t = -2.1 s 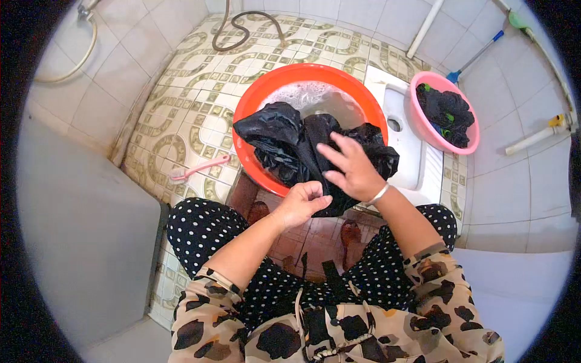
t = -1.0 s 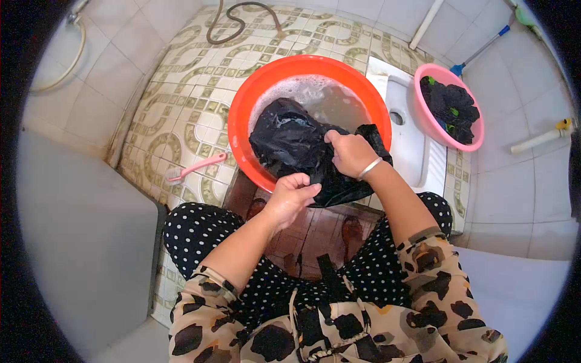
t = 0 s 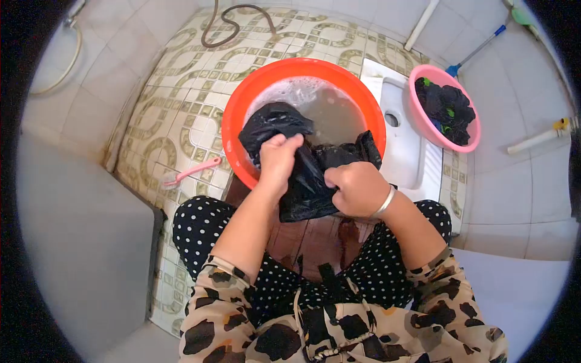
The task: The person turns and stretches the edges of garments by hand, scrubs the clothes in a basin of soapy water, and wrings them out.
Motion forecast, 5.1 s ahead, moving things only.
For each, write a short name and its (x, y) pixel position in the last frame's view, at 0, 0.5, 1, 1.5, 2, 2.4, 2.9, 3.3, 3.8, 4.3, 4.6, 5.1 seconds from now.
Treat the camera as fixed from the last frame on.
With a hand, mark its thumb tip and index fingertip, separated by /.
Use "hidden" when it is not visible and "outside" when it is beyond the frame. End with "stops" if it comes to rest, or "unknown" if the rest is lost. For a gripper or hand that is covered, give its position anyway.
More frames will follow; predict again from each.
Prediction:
wet black garment: (310, 165) (321, 157) (313, 165) (312, 167) (317, 168) (324, 164) (328, 166) (328, 166) (328, 162) (323, 167) stops
left hand: (299, 136)/(293, 150) (282, 125)/(314, 111) (290, 161)/(301, 131) (273, 145)/(287, 140) (280, 151)/(308, 152) (292, 153)/(296, 163) (311, 177)/(309, 172) (314, 173)/(314, 170) (328, 181)/(325, 177) (309, 161)/(304, 156) (295, 162)/(283, 142) (292, 147)/(289, 140)
right hand: (339, 194)/(336, 187) (365, 121)/(358, 121) (351, 127)/(353, 120) (377, 164)/(373, 166) (365, 140)/(369, 147) (414, 120)/(406, 118) (423, 123)/(415, 122) (419, 122)/(415, 123) (361, 163)/(364, 151) (350, 158)/(352, 158) (351, 160)/(351, 159) (357, 165)/(357, 159)

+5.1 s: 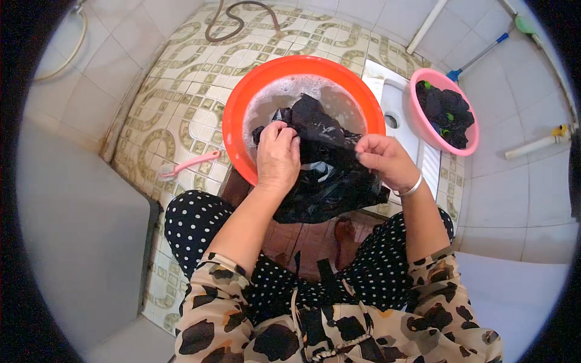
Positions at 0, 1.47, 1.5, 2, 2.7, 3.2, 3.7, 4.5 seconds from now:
wet black garment: (323, 165) (328, 172) (328, 171) (330, 168) (330, 166) (331, 167) (337, 172) (333, 174)
left hand: (294, 140)/(291, 133) (296, 158)/(299, 153) (296, 158)/(300, 153) (294, 171)/(300, 166) (312, 186)/(319, 179) (315, 197)/(323, 193) (314, 197)/(315, 186) (300, 185)/(298, 188)
right hand: (359, 160)/(359, 154) (372, 155)/(372, 153) (372, 155)/(373, 152) (376, 148)/(380, 144) (378, 144)/(382, 143) (376, 149)/(381, 145) (368, 163)/(371, 150) (367, 171)/(365, 163)

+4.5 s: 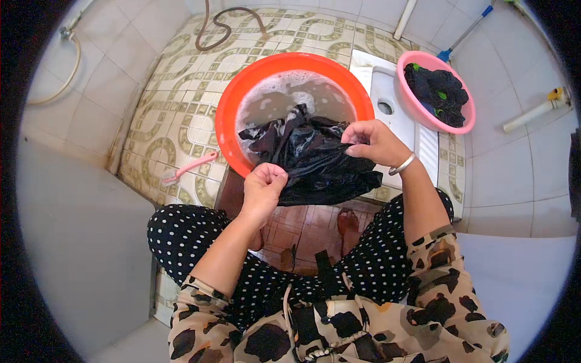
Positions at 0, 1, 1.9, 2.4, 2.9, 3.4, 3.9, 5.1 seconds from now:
wet black garment: (316, 160) (317, 158) (317, 156) (313, 133) (318, 137) (323, 131) (324, 132) (301, 121)
left hand: (286, 174)/(284, 176) (290, 170)/(286, 169) (266, 156)/(271, 160) (306, 180)/(304, 178) (299, 160)/(293, 151) (302, 147)/(299, 132) (297, 144)/(297, 139) (309, 139)/(287, 121)
right hand: (350, 153)/(346, 145) (342, 137)/(347, 145) (352, 123)/(355, 131) (297, 171)/(297, 149) (357, 122)/(350, 116) (379, 110)/(367, 107) (394, 107)/(377, 101) (337, 103)/(323, 103)

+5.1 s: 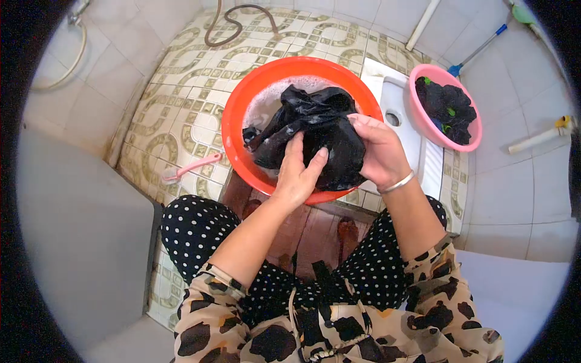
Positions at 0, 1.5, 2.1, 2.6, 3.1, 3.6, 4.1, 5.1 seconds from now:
wet black garment: (316, 134) (315, 149) (310, 148) (306, 144) (301, 146) stops
left hand: (321, 152)/(299, 131) (286, 190)/(287, 184) (298, 197)/(295, 185) (301, 194)/(286, 191) (308, 204)/(290, 197) (301, 189)/(291, 187) (298, 184)/(301, 179) (301, 181)/(307, 175)
right hand: (357, 122)/(341, 120) (347, 176)/(340, 162) (346, 181)/(352, 176) (334, 183)/(338, 178) (321, 163)/(318, 155) (327, 154)/(329, 149) (327, 170)/(335, 162) (325, 174)/(327, 167)

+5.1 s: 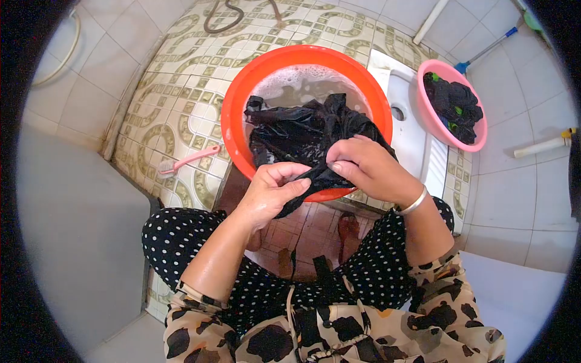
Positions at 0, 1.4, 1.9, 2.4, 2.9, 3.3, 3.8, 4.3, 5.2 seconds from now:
wet black garment: (310, 145) (307, 144) (309, 146) (310, 148) (306, 145) (314, 149) (315, 156) stops
left hand: (310, 181)/(315, 174) (316, 192)/(317, 182) (308, 202)/(311, 181) (289, 186)/(303, 165) (288, 174)/(302, 162) (319, 206)/(314, 198) (310, 223)/(306, 213) (309, 224)/(306, 214) (311, 219)/(306, 210)
right hand: (336, 174)/(339, 167) (328, 171)/(336, 166) (344, 162)/(352, 154) (340, 153)/(340, 135) (324, 173)/(321, 159) (357, 138)/(354, 126) (363, 156)/(359, 144) (338, 151)/(347, 153) (356, 130)/(352, 115)

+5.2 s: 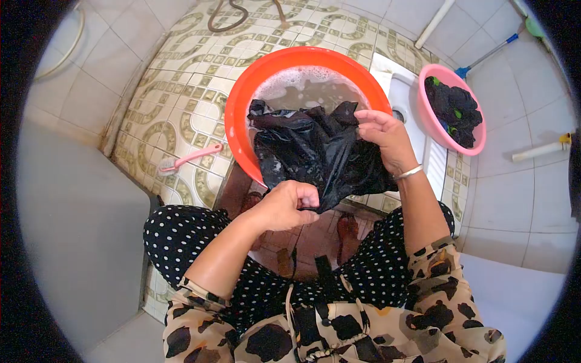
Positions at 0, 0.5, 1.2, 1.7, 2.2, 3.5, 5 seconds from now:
wet black garment: (321, 154) (320, 156) (320, 180) (320, 175) (333, 169) (317, 161) (335, 163)
left hand: (315, 218)/(310, 209) (316, 220)/(310, 206) (270, 217)/(266, 209) (269, 194)/(272, 175) (321, 189)/(319, 193) (331, 208)/(334, 211) (325, 184)/(327, 184)
right hand: (361, 131)/(357, 117) (358, 139)/(356, 133) (373, 208)/(378, 201) (370, 172)/(366, 174) (375, 176)/(371, 168) (373, 160)/(381, 154) (382, 170)/(376, 160)

